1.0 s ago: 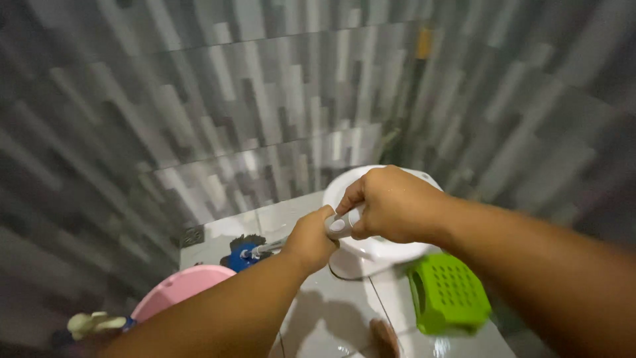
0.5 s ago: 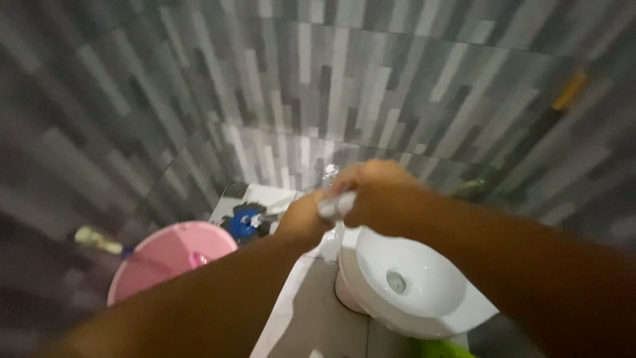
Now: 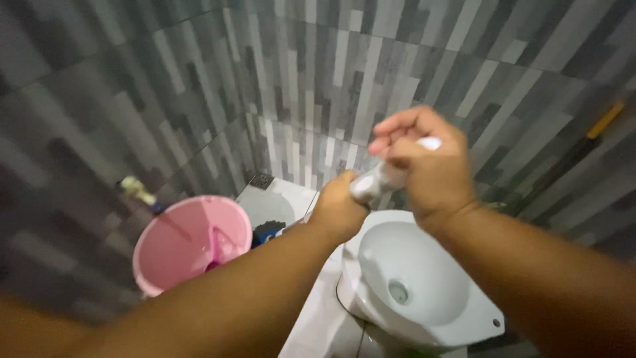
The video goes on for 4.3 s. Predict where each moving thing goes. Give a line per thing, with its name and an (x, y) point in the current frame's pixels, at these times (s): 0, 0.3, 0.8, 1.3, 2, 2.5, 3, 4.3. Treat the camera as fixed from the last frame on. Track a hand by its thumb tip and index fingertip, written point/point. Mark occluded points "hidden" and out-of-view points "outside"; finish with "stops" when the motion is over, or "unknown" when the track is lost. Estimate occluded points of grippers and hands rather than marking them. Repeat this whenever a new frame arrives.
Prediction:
spin mop with grey-white handle and blue head: (362, 189) (371, 262) outside outside outside outside outside outside
left hand: (367, 204)/(361, 190) (375, 267)/(369, 240) outside outside (81, 350)/(45, 347) outside outside outside
right hand: (392, 152)/(382, 132) (419, 231)/(397, 203) outside outside outside outside outside outside

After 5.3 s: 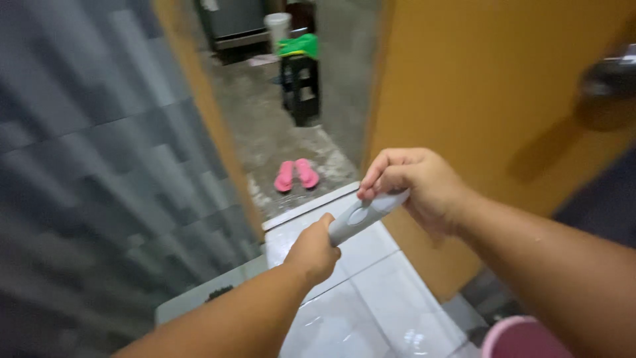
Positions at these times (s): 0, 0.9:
spin mop with grey-white handle and blue head: (341, 228) (296, 218)
left hand: (337, 253)/(334, 233) (299, 245)/(293, 222)
right hand: (383, 186)/(372, 183) (322, 173)/(313, 172)

